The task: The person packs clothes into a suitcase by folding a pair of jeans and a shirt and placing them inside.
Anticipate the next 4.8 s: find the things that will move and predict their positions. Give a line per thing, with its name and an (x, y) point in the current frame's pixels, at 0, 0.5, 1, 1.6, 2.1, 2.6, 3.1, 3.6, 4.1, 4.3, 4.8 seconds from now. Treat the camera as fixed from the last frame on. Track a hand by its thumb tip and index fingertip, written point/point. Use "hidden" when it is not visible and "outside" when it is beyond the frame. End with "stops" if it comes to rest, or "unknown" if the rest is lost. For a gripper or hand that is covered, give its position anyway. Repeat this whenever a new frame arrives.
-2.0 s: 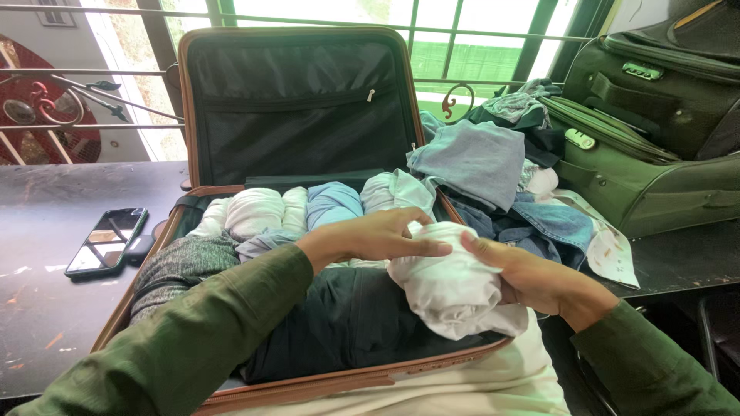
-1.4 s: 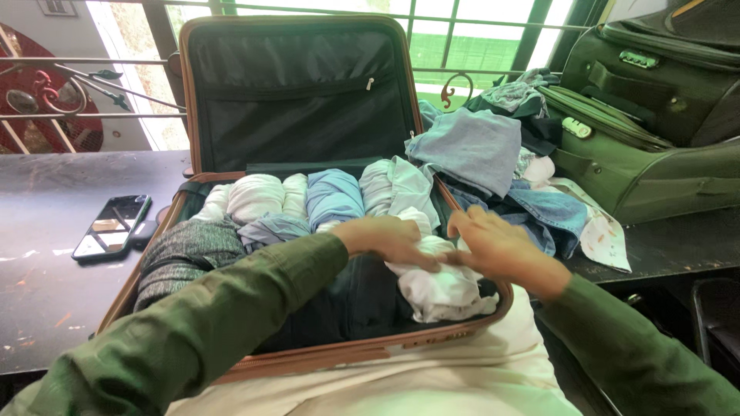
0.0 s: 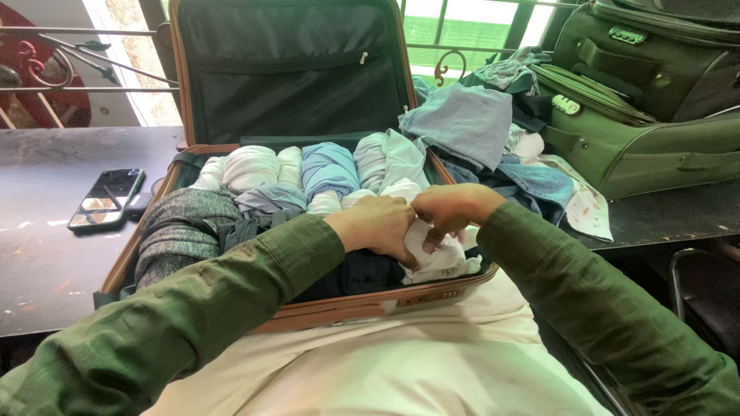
rolled white shirt: (439, 255) (418, 260) stops
light blue jeans: (462, 125) (462, 125) (451, 115) (493, 96) (414, 82) (330, 123) (308, 136) (305, 125) (327, 148) (321, 152) (318, 126)
left hand: (413, 272)/(398, 237) (415, 178)/(407, 182) (429, 151)/(425, 138) (446, 106)/(435, 102) (368, 82)/(394, 92) (289, 130)/(302, 117) (289, 175)/(280, 135) (269, 125)/(280, 125) (287, 139)/(295, 145) (283, 140)/(288, 147) (305, 113)/(317, 129)
right hand: (431, 251)/(430, 228) (431, 169)/(439, 165) (454, 155)/(467, 115) (525, 92)/(529, 89) (448, 79)/(449, 68) (357, 120)/(361, 112) (344, 139)/(348, 132) (449, 109)/(450, 105) (482, 150)/(490, 163) (429, 106)/(435, 92) (359, 113)/(341, 133)

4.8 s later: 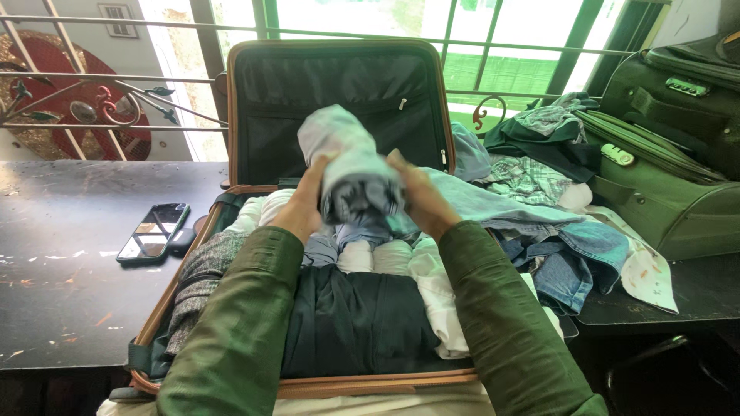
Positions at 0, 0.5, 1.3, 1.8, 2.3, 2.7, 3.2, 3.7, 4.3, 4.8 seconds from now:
light blue jeans: (351, 171) (369, 178) (343, 188) (351, 169) (386, 174) (378, 164) (338, 168) (338, 158) (337, 180) (337, 174)
left hand: (340, 155)/(351, 169) (346, 157)/(363, 170) (331, 169)/(314, 156) (322, 151)/(336, 161) (375, 180)/(369, 152) (357, 157)/(354, 139) (302, 154)/(311, 155) (319, 151)/(292, 132) (294, 139)/(339, 139) (300, 151)/(325, 143)
right hand: (393, 157)/(374, 176) (393, 168)/(375, 171) (374, 160)/(367, 158) (371, 156)/(358, 160) (403, 165)/(419, 142) (400, 169)/(405, 134) (341, 186)/(364, 152) (342, 183)/(345, 158) (357, 207)/(324, 156) (368, 176)/(362, 151)

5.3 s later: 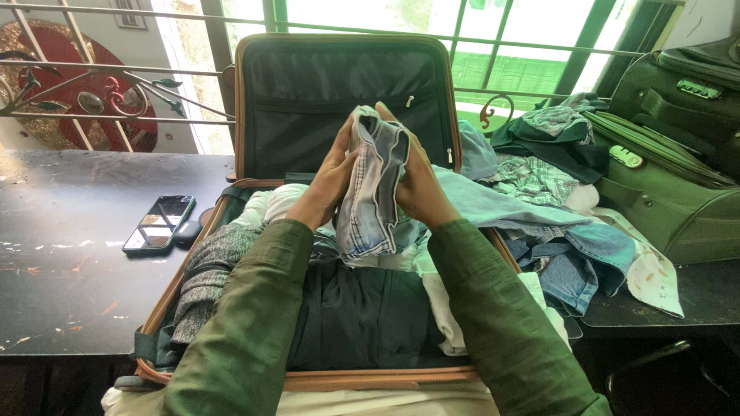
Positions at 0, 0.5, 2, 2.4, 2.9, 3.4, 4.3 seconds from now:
light blue jeans: (372, 185) (383, 163) (378, 148) (383, 160) (379, 180) (367, 189) (357, 200)
left hand: (357, 145)/(357, 117) (336, 103)/(332, 104) outside/(309, 3) (377, 6)/(392, 4) (350, 60)/(356, 61) (360, 116)/(331, 100) (337, 146)/(313, 112)
right hand: (367, 167)/(379, 112) (433, 118)/(443, 98) (487, 23)/(468, 11) (405, 23)/(392, 20) (381, 49)/(361, 69) (377, 125)/(375, 117) (353, 142)/(353, 149)

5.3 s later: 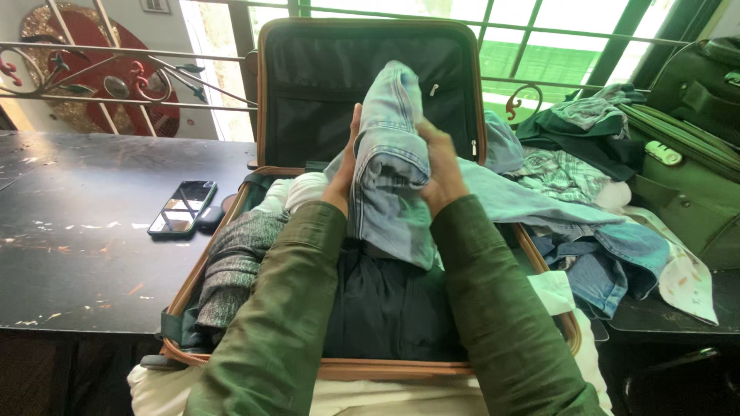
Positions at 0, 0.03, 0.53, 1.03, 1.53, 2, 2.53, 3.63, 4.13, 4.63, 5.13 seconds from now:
light blue jeans: (390, 164) (388, 163) (403, 159) (407, 148) (421, 152) (398, 154) (404, 153) (381, 169) (370, 145) (372, 164) (362, 157)
left hand: (353, 114)/(375, 113) (353, 115)/(373, 111) (361, 120)/(379, 95) (348, 143)/(333, 123) (386, 169)/(400, 125) (359, 151)/(350, 135) (369, 192)/(387, 163) (350, 113)/(370, 117) (330, 107)/(369, 108) (357, 116)/(351, 105) (324, 108)/(329, 103)
right hand: (411, 118)/(396, 113) (410, 120)/(393, 116) (432, 117)/(423, 106) (466, 109)/(459, 100) (457, 115)/(446, 103) (432, 124)/(417, 118) (420, 129)/(414, 113) (377, 147)/(387, 135) (393, 122)/(382, 125) (383, 142)/(378, 149) (377, 152)/(376, 133)

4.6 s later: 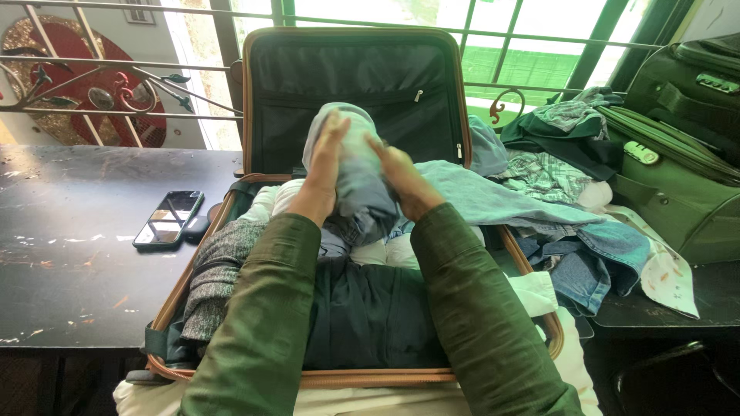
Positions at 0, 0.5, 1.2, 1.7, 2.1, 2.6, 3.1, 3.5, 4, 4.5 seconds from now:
light blue jeans: (358, 171) (349, 164) (348, 172) (365, 171) (351, 160) (368, 183) (370, 156) (358, 174) (374, 185) (364, 164)
left hand: (342, 125)/(336, 113) (310, 117)/(316, 112) (308, 125)/(340, 125) (333, 128)/(327, 115) (312, 134)/(342, 130) (338, 138)/(349, 135) (337, 134)/(360, 145) (325, 138)/(350, 139) (342, 141)/(367, 153) (316, 137)/(364, 145)
right hand: (369, 150)/(364, 157) (362, 159)/(361, 140) (370, 144)/(367, 155) (373, 154)/(365, 157) (375, 137)/(357, 149) (386, 136)/(372, 159) (384, 138)/(376, 135) (381, 150)/(391, 148) (372, 166)/(399, 167) (382, 138)/(366, 143)

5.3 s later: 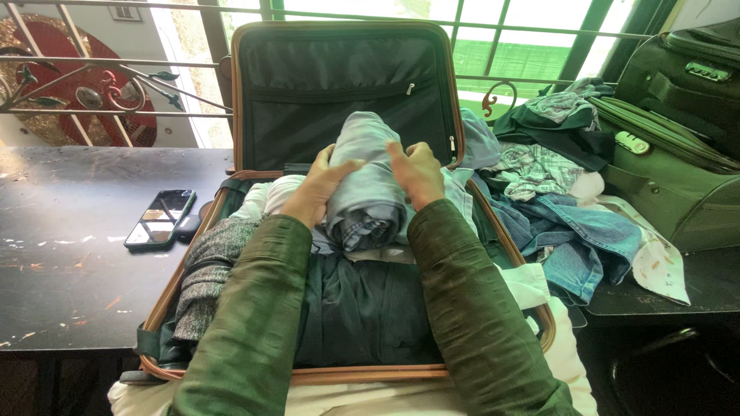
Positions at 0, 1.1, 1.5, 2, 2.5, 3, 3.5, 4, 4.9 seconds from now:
light blue jeans: (365, 183) (345, 157) (353, 168) (350, 170) (352, 174) (356, 183) (355, 185) (361, 190) (353, 189)
left hand: (360, 160)/(344, 145) (332, 153)/(301, 123) (324, 144)/(338, 150) (333, 144)/(344, 152) (334, 149)/(304, 122) (355, 179)/(322, 146) (356, 171)/(329, 135) (260, 96)/(265, 82) (340, 168)/(314, 158)
right hand: (390, 146)/(404, 159) (345, 170)/(374, 146) (364, 165)/(375, 147) (366, 147)/(374, 150) (376, 163)/(412, 128) (379, 185)/(401, 144) (385, 181)/(393, 150) (496, 143)/(472, 145) (361, 180)/(382, 172)

